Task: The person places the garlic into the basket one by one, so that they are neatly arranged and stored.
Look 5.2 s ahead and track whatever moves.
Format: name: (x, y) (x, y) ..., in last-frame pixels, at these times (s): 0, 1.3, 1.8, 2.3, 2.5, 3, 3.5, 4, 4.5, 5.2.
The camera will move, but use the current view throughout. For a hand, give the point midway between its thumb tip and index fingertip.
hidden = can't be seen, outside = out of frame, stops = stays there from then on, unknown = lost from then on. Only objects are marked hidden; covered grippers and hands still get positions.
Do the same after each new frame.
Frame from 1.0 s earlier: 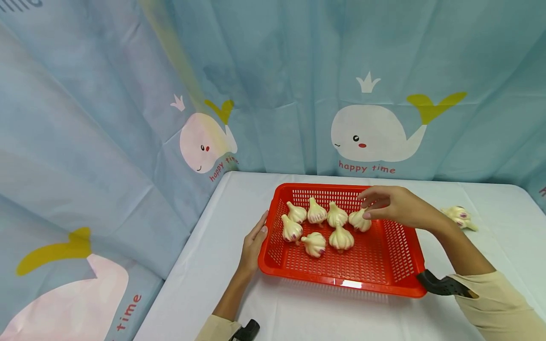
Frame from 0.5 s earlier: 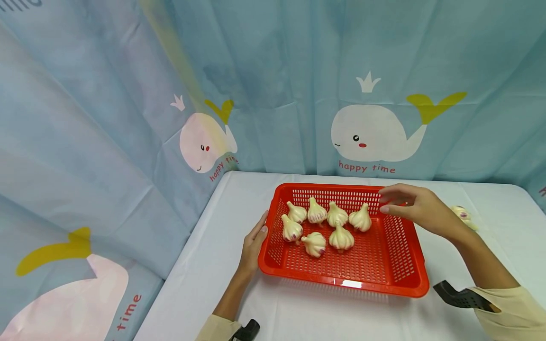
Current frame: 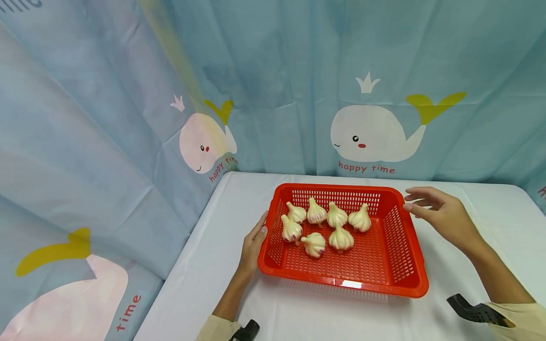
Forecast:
white garlic bulb: (458, 217) (458, 217) (456, 218) (458, 220) (458, 220) (460, 215) (452, 214) (448, 214) (438, 210) (430, 204)
right hand: (405, 200) (455, 208) (459, 214) (459, 216) (458, 216) (459, 212) (449, 211) (446, 208) (439, 202) (431, 194)

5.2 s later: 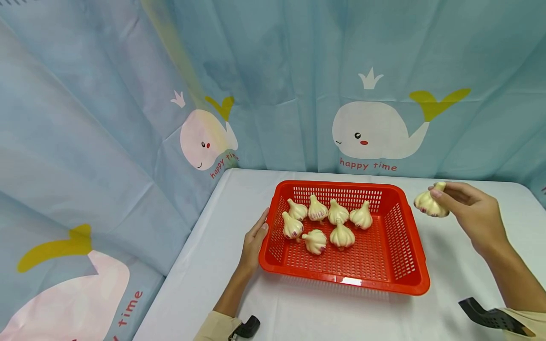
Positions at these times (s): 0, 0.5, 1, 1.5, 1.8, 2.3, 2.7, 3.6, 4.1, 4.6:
white garlic bulb: (433, 202) (420, 197) (400, 194) (385, 189) (379, 189) (374, 197) (372, 209) (370, 227) (371, 234) hidden
right hand: (434, 192) (422, 186) (405, 183) (387, 177) (380, 178) (370, 184) (364, 196) (360, 217) (363, 226) unknown

